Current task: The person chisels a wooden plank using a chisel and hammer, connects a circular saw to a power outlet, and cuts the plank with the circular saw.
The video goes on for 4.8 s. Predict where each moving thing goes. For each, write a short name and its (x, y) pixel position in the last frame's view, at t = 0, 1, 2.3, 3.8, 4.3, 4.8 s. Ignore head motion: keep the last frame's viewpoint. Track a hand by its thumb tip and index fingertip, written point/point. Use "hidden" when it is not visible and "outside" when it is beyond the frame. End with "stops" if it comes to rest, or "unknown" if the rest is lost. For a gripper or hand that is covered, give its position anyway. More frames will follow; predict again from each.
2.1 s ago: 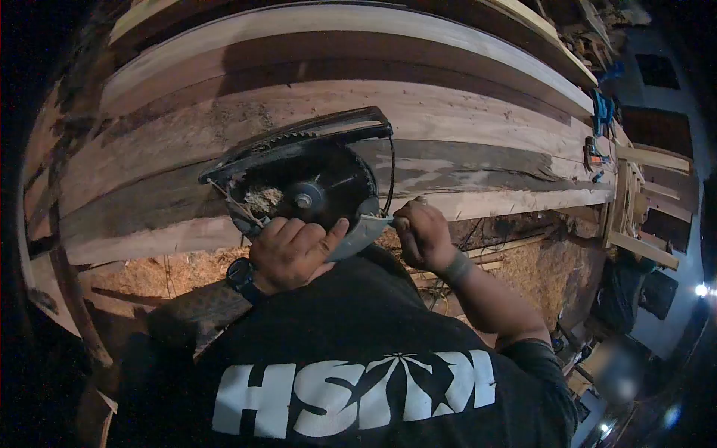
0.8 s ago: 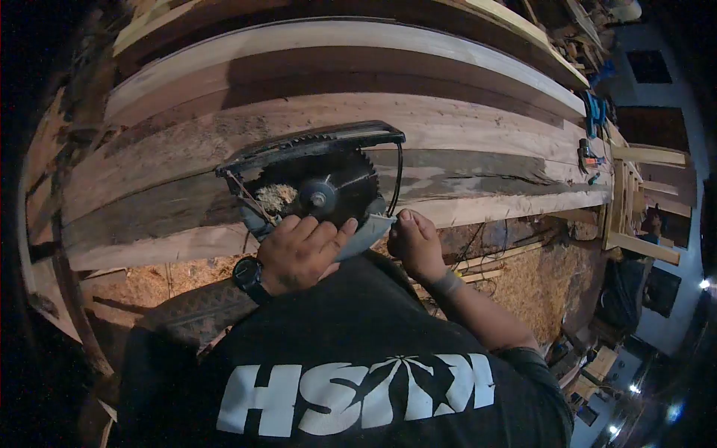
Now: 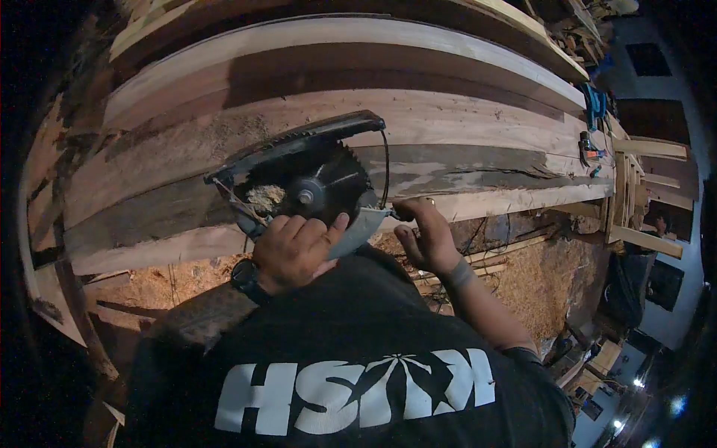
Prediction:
teal circular saw: (305, 186) (310, 193) (311, 166) (350, 129) (421, 135) (451, 140)
black power cord: hidden hidden hidden hidden (472, 260) (514, 193)
left hand: (326, 264)/(346, 220) (324, 268)/(347, 223) (326, 242)/(344, 192) (233, 156)/(232, 160) (339, 170)/(335, 145) (442, 143)/(440, 99)
right hand: (399, 223)/(400, 206) (396, 209)/(396, 231) (395, 187)/(390, 207) (351, 121)/(362, 88) (468, 108)/(465, 105) (492, 157)/(488, 155)

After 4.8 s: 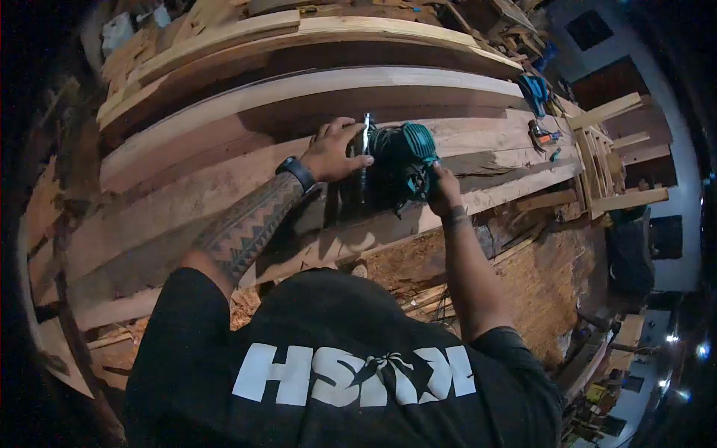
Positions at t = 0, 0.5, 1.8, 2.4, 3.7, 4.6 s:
black power cord: (439, 183) (458, 130) (505, 136) (529, 201) (493, 286) (462, 272)
left hand: (366, 161)/(359, 126) (382, 156)/(388, 131) (427, 189)/(432, 171) (445, 267)/(441, 249) (447, 136)/(434, 136) (465, 273)/(474, 271)
right hand: (433, 167)/(430, 167) (454, 153)/(451, 148) (509, 169)/(495, 178) (592, 164)/(590, 162) (510, 425)/(509, 425) (466, 291)/(467, 272)

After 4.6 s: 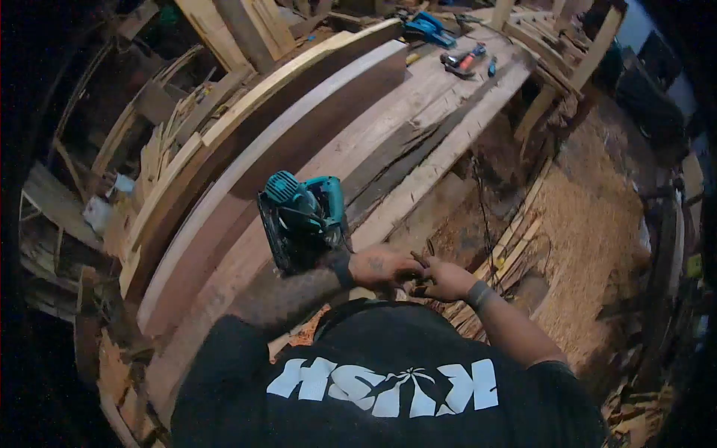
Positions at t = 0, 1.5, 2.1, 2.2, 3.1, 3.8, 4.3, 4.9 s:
black power cord: (423, 269) (404, 230) (455, 231) (433, 217) (485, 219) (464, 293) (394, 223) (397, 250)
left hand: (400, 277)/(412, 269) (280, 170)/(278, 167) (411, 197)/(418, 194) (347, 146)/(346, 146) (369, 159)/(370, 156) (434, 293)/(429, 287) (324, 154)/(324, 154) (269, 179)/(267, 174)
right hand: (421, 292)/(420, 269) (557, 339)/(561, 350) (469, 293)/(472, 295) (483, 295)/(486, 303) (561, 354)/(561, 358) (474, 310)/(473, 298) (454, 293)/(456, 302) (486, 315)/(489, 320)

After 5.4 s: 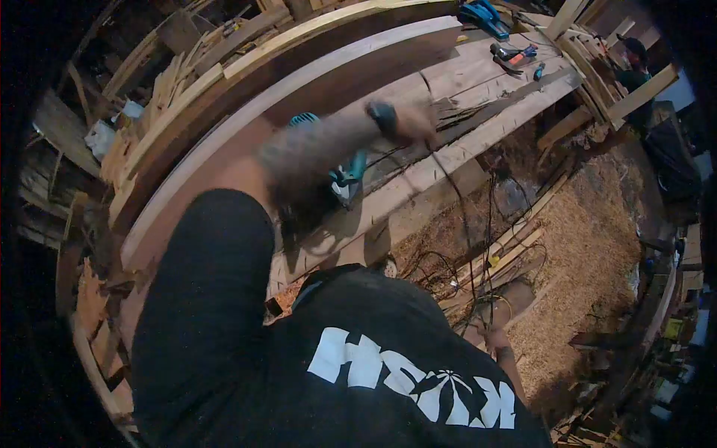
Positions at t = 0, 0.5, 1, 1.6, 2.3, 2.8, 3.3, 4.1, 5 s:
black power cord: (466, 230) (373, 235) (411, 389) outside (298, 424) (317, 435) (346, 423) (281, 447) (207, 404)
left hand: (416, 139)/(424, 138) (290, 92)/(317, 78) (363, 332)/(375, 337) (430, 321)/(440, 317) (343, 399)/(352, 393) (482, 436)/(487, 433) (449, 414)/(449, 418) (277, 445)/(279, 441) (207, 417)/(207, 412)
right hand: (480, 328)/(482, 333) (468, 347)/(469, 349) (439, 447)/(446, 446) outside (253, 434)/(248, 430) (232, 407)/(225, 401) (240, 395)/(236, 393) (273, 433)/(281, 440) (206, 388)/(206, 384)

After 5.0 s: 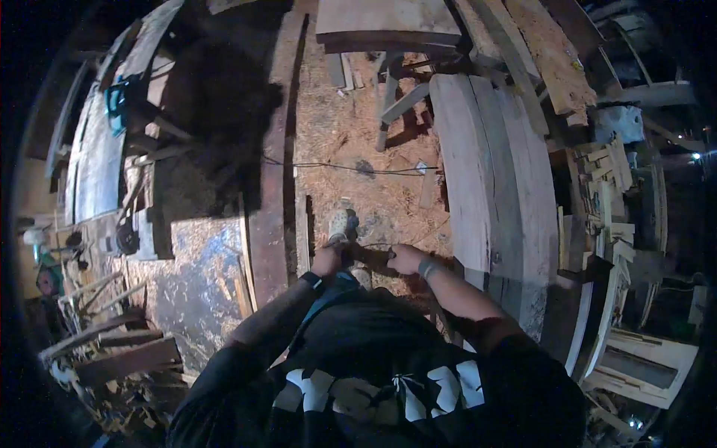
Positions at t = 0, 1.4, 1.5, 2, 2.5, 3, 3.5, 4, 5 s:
black power cord: (364, 246) (313, 260) (310, 267) (259, 246) (289, 248) (287, 211) (282, 206) (280, 197) (305, 192)
white power strip: (423, 168) (409, 209) (379, 207) (313, 177) (338, 226) (338, 194) (339, 193) (337, 194) (349, 207)
left hand: (346, 245)/(354, 246) (339, 250)/(335, 252) (339, 243)/(336, 246) (327, 200)/(325, 195) (318, 187)/(325, 198) (302, 181)/(304, 181) (299, 169)/(302, 172) (303, 162)/(304, 172) (318, 182)/(313, 183)
right hand: (391, 264)/(393, 258) (382, 202)/(388, 205) (363, 192)/(371, 198) (309, 178)/(312, 176) (339, 185)/(337, 202) (341, 161)/(333, 174) (340, 161)/(333, 172) (337, 162)/(335, 175) (345, 168)/(345, 183)

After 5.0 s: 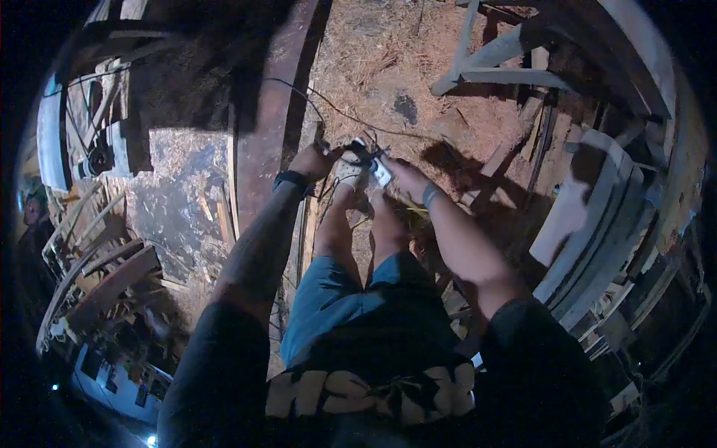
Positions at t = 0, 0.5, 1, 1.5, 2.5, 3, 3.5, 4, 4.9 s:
teal circular saw: hidden hidden (413, 426) (413, 426) (413, 426) (413, 426) (412, 426) (400, 446) (388, 442)
black power cord: (318, 115) (342, 113) (342, 113) (342, 113) (371, 426) (378, 430) (378, 432) (363, 435) (361, 445)
white power strip: (371, 164) (398, 103) stops
left hand: (336, 150)/(329, 144) (326, 185)/(318, 177) (345, 183)/(357, 162) (415, 398)/(420, 386) (358, 426)/(363, 419) (368, 432)/(381, 426) (369, 435)/(368, 429) (352, 438)/(349, 433) (352, 444)/(348, 440)
right hand: (384, 156)/(377, 170) (397, 218)/(398, 203) (398, 340)/(399, 335) (308, 367)/(306, 362) (305, 413)/(304, 407) (376, 442)/(378, 438) (407, 440)/(406, 439) outside outside

